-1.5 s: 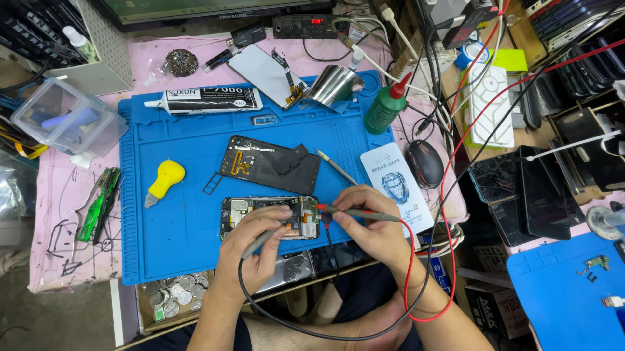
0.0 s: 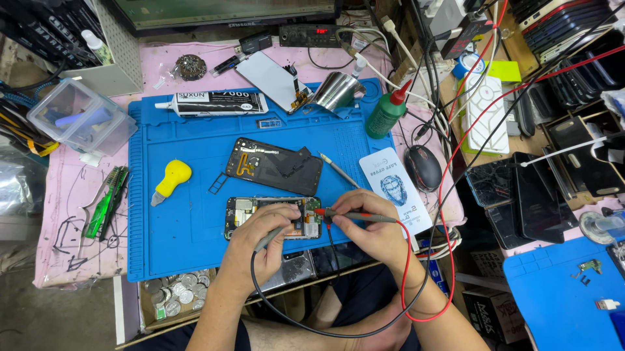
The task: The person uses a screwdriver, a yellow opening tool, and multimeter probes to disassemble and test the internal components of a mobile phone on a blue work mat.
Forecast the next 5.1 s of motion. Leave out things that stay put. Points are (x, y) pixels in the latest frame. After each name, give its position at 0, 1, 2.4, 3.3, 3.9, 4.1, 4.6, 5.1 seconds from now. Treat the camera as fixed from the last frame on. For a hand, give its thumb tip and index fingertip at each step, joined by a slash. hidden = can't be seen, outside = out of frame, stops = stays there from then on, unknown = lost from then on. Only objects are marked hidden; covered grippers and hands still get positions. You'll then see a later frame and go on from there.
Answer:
black-lead multimeter probe: (270, 235) (264, 231) (264, 230) (392, 180) (355, 154) (410, 179) (396, 182) hidden
red-lead multimeter probe: (353, 215) (356, 215) (354, 213) (407, 207) (404, 204) (402, 207) (391, 205) (388, 207)
left hand: (289, 227)/(286, 221) (281, 219)/(283, 215) (282, 220)/(284, 217) (369, 193)/(377, 171) (345, 177)/(342, 149) (388, 194)/(389, 172) outside outside
right hand: (337, 220)/(340, 214) (338, 218)/(341, 216) (337, 217)/(339, 214) (368, 202)/(364, 196) (378, 198)/(369, 196) (363, 205)/(358, 193) (359, 201)/(349, 185) (355, 205)/(346, 188)

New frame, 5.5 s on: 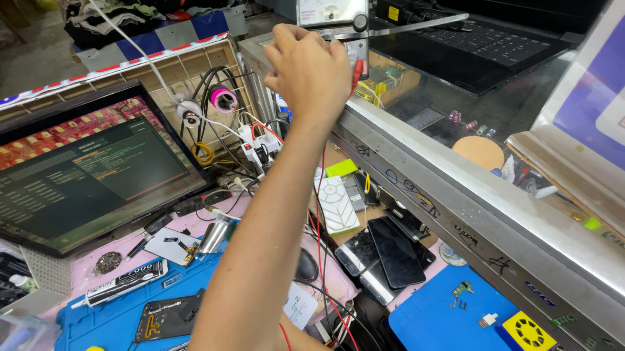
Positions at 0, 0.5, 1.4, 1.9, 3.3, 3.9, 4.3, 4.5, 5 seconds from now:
black-lead multimeter probe: hidden hidden hidden (235, 316) (188, 330) stops
red-lead multimeter probe: (258, 326) (257, 329) (260, 327) (254, 333) (284, 320) stops
multi-tip charging cable plug: outside outside outside outside (233, 350) (235, 346) (238, 346) (240, 342) (240, 331)
left hand: (340, 45)/(328, 56) (332, 62)/(333, 50) (319, 54)/(316, 35) (184, 326)/(183, 316) outside outside outside outside outside
right hand: (235, 337)/(227, 325) (235, 337)/(227, 327) (236, 338)/(232, 330) (249, 326)/(255, 327) outside/(231, 341) outside/(227, 335) outside/(230, 336) outside/(234, 333) (233, 339)/(229, 318)

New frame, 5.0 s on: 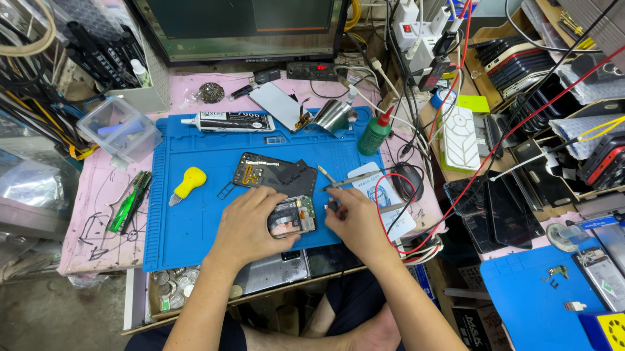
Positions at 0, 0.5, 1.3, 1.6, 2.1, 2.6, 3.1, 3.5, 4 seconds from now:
left hand: (294, 237)/(283, 200) (300, 229)/(284, 193) (305, 227)/(287, 191) (306, 227)/(286, 192) (305, 228)/(287, 192) (307, 229)/(289, 193) (307, 230)/(289, 193) (306, 232)/(289, 193) (308, 235)/(297, 195)
right hand: (328, 211)/(329, 191) (324, 211)/(326, 203) (315, 201)/(324, 202) (317, 207)/(324, 200) (314, 203)/(324, 199) (317, 205)/(327, 202) (313, 206)/(326, 205) (314, 205)/(327, 205) (316, 211)/(324, 207)

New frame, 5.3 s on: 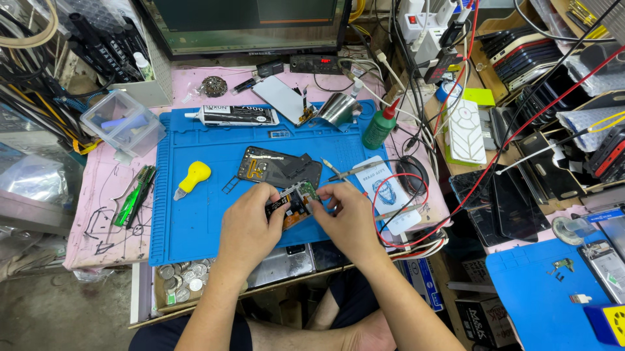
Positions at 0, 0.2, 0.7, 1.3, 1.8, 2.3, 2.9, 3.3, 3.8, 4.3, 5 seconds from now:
opened phone body: (283, 210) (282, 207) (252, 225) (250, 242) (284, 212) (288, 211) (289, 217) stops
yellow opening tool: (193, 178) (193, 178) (193, 178) (223, 155) (341, 215) stops
small green circuit board: (308, 191) (305, 188) (273, 199) (272, 217) (307, 192) (310, 192) (311, 200) (311, 204) stops
left hand: (286, 206)/(273, 202) (284, 205)/(274, 200) (251, 215)/(237, 214) (247, 234)/(232, 234) (289, 202)/(290, 181) (289, 205)/(290, 184) (298, 213)/(295, 188) (299, 213)/(296, 191) (304, 210)/(293, 191) (309, 210)/(298, 193) (310, 211)/(300, 192)
right hand: (313, 205)/(320, 194) (308, 200)/(318, 190) (273, 166)/(260, 154) (231, 173)/(226, 149) (338, 218)/(342, 209) (336, 216)/(342, 212) (335, 216)/(342, 211) (330, 217)/(329, 216) stops

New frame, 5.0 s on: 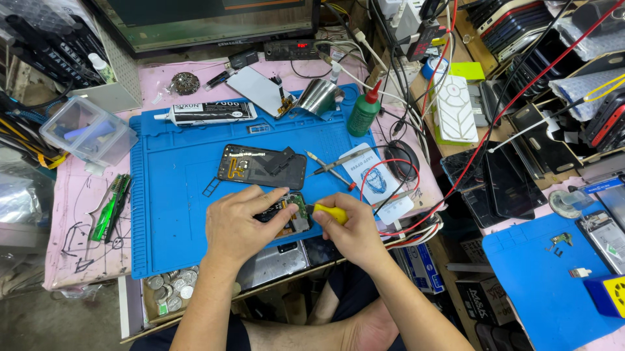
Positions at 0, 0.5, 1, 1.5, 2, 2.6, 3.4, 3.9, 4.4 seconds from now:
opened phone body: (273, 219) (275, 220) (278, 214) (277, 222) (271, 223) (251, 225) (245, 224) (242, 226) (233, 229)
yellow opening tool: (328, 213) (330, 213) (353, 190) (332, 200) (340, 194) (354, 227) (360, 247) (359, 251) (339, 230)
small green circuit board: (299, 205) (301, 207) (305, 198) (305, 196) (314, 193) (317, 225) (320, 245) (319, 247) (308, 226)
left hand: (296, 209)/(284, 190) (286, 203)/(288, 190) (289, 203)/(288, 192) (291, 199)/(289, 191) (284, 200)/(282, 191) (262, 203)/(257, 192) (257, 204)/(244, 190) (265, 222)/(257, 193) (304, 234)/(301, 229)
right hand: (316, 214)/(317, 211) (318, 212)/(316, 213) (340, 192)/(338, 192) (315, 202)/(318, 192) (326, 201)/(327, 192) (333, 223)/(336, 224) (334, 241)/(338, 242) (334, 245)/(336, 245) (321, 235)/(317, 224)

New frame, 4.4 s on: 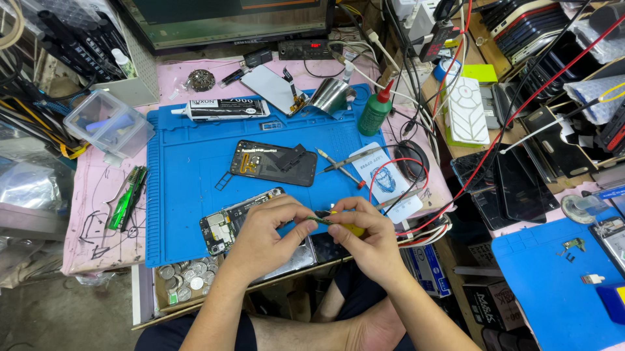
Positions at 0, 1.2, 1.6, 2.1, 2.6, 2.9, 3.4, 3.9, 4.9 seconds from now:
yellow opening tool: (349, 226) (364, 251) (359, 235) (354, 236) (361, 253) (364, 256) (364, 261) (362, 262) hidden
small green circuit board: (318, 220) (327, 245) (322, 234) (319, 227) (320, 243) (326, 248) (327, 253) stops
left hand: (314, 228)/(312, 223) (316, 253)/(322, 246) (314, 234)/(310, 230) (315, 229)/(312, 218) (309, 245)/(312, 239) (311, 252)/(316, 245) (314, 256)/(317, 248) stops
right hand: (331, 230)/(327, 219) (345, 250)/(339, 247) (343, 239)/(334, 234) (337, 238)/(330, 231) (328, 251)/(330, 241) (329, 259)/(335, 250) (331, 259)/(334, 251) (329, 259)/(334, 251) (330, 254)/(337, 249)

